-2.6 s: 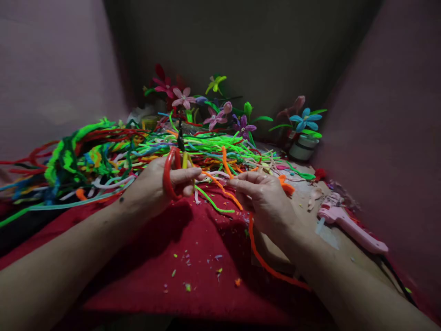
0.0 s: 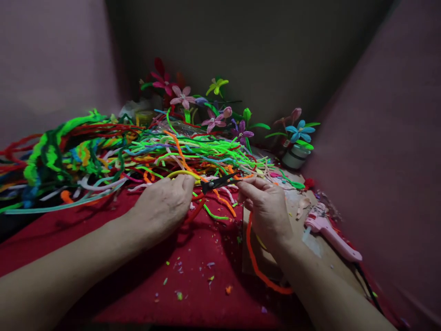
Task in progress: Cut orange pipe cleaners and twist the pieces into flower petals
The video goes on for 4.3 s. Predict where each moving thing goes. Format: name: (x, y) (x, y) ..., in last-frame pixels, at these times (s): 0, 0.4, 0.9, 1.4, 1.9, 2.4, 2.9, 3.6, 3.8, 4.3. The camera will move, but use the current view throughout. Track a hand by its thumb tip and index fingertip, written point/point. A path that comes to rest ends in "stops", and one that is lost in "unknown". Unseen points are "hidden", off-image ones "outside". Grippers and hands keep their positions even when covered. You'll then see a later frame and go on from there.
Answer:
scissors with red and yellow handles: (198, 188) (199, 189) (194, 180) (177, 170) (172, 164) (174, 169) (178, 163) (196, 187) stops
long orange pipe cleaner: (249, 239) (249, 241) (247, 241) (235, 252) (235, 251) (232, 254) (238, 242) (251, 236) stops
left hand: (180, 192)/(187, 193) (180, 192)/(185, 194) (194, 195)/(193, 194) (207, 187)/(193, 182) (201, 179)/(189, 176) (205, 183)/(190, 176) (187, 177)/(179, 174) (181, 189)/(186, 190) (180, 189)/(186, 190) (181, 190)/(186, 195)
right hand: (238, 185)/(237, 189) (237, 184)/(238, 191) (233, 184)/(235, 189) (210, 210)/(214, 216) (209, 209)/(213, 215) (205, 211)/(204, 218) (224, 192)/(220, 195) (233, 182)/(235, 187) stops

